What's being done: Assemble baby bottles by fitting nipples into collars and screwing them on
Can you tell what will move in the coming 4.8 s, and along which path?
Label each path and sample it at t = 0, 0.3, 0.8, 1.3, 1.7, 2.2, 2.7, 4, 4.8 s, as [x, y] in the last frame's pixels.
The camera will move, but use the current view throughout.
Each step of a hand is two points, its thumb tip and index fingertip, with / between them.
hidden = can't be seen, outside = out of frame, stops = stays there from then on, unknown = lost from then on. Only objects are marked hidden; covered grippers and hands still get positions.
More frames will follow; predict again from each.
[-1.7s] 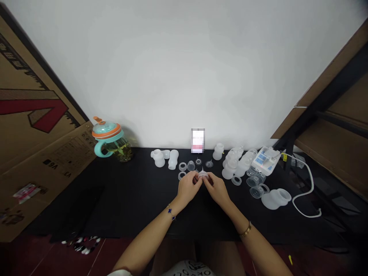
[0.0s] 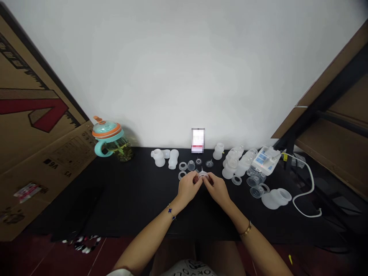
left hand: [201, 177]/[198, 182] [201, 176]/[198, 183] [200, 177]/[199, 185] [201, 176]/[198, 183] [201, 175]/[198, 182] [201, 176]/[198, 184] [201, 177]/[199, 184] [198, 178]/[198, 182] [197, 172]/[194, 174]
right hand: [204, 177]/[205, 183] [204, 177]/[203, 176] [205, 176]/[203, 175] [204, 177]/[202, 173] [205, 176]/[202, 176] [205, 176]/[201, 176] [204, 176]/[201, 176] [203, 180]/[201, 175] [205, 175]/[205, 168]

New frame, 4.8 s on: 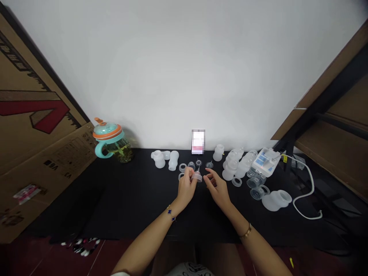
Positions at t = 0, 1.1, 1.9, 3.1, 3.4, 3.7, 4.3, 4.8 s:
clear nipple in translucent collar: [197, 176] [203, 182] [207, 185] stops
left hand: [197, 173]/[194, 175] [202, 180]/[200, 181] [202, 183]/[208, 177] [206, 184]/[209, 179] [206, 184]/[210, 179] [205, 183]/[210, 179] [204, 183]/[209, 178] [208, 185]/[210, 177]
right hand: [205, 177]/[205, 169] [206, 176]/[204, 176] stops

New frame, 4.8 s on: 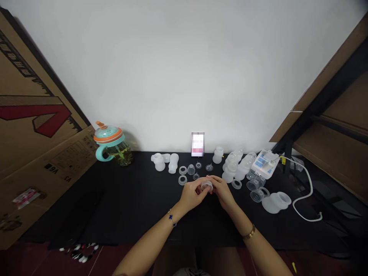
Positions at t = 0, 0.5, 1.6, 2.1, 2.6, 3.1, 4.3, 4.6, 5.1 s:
clear nipple in translucent collar: [207, 186] [207, 186] [208, 187] [206, 185] [209, 181] [206, 181] stops
left hand: [208, 188]/[210, 180] [205, 188]/[210, 180] [205, 185]/[210, 180] [207, 187]/[210, 181] [208, 185]/[206, 172] [210, 187]/[208, 177] [195, 172]/[204, 173] [201, 176]/[204, 174] [202, 177]/[204, 175]
right hand: [207, 176]/[205, 180] [207, 177]/[204, 179] [206, 177]/[204, 180] [206, 177]/[204, 179] [212, 174]/[210, 174] [211, 175]/[207, 176] [214, 179]/[206, 171] [211, 181]/[205, 171] [211, 180]/[205, 171]

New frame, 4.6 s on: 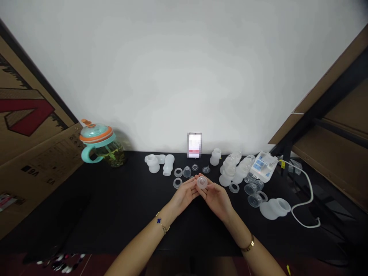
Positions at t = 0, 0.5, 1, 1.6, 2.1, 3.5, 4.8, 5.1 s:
clear nipple in translucent collar: [202, 182] [202, 182] [202, 183] [201, 181] [200, 182] [200, 181] [192, 173] [192, 173]
frosted baby bottle: [275, 208] [275, 208] [275, 208] [275, 208] [275, 208] [280, 209] [209, 178] [207, 180]
left hand: [197, 180]/[200, 178] [198, 181]/[201, 178] [198, 180]/[200, 178] [203, 187]/[201, 175] [203, 186]/[200, 177] [202, 184]/[199, 178] [192, 174]/[193, 171] [193, 175]/[193, 172]
right hand: [207, 186]/[201, 175] [207, 185]/[201, 175] [206, 185]/[201, 175] [205, 180]/[200, 175] [208, 180]/[205, 173] [271, 207]/[286, 207] [213, 170]/[203, 171] [212, 171]/[203, 174]

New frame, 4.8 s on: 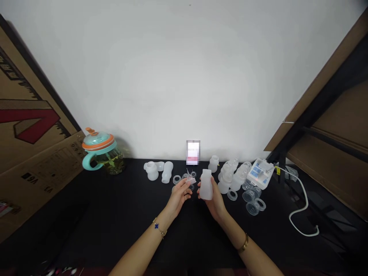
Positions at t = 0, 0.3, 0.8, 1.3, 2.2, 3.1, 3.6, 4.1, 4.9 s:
frosted baby bottle: [206, 185] [205, 187] [205, 189] [207, 187] [206, 189] [205, 189] [201, 193] [197, 196] [197, 197]
left hand: [191, 182]/[191, 179] [191, 182]/[192, 179] [191, 184]/[189, 175] [183, 176]/[189, 180] [185, 178]/[190, 177] [184, 176]/[190, 178] [183, 176]/[187, 176] [186, 179]/[188, 176] [189, 181]/[192, 177]
right hand: [211, 177]/[201, 179] [210, 178]/[201, 181] [208, 180]/[201, 182] [212, 178]/[201, 181] [211, 179]/[201, 181] [209, 179]/[200, 182] [203, 183]/[195, 185] [198, 187]/[192, 190] [197, 188]/[191, 190]

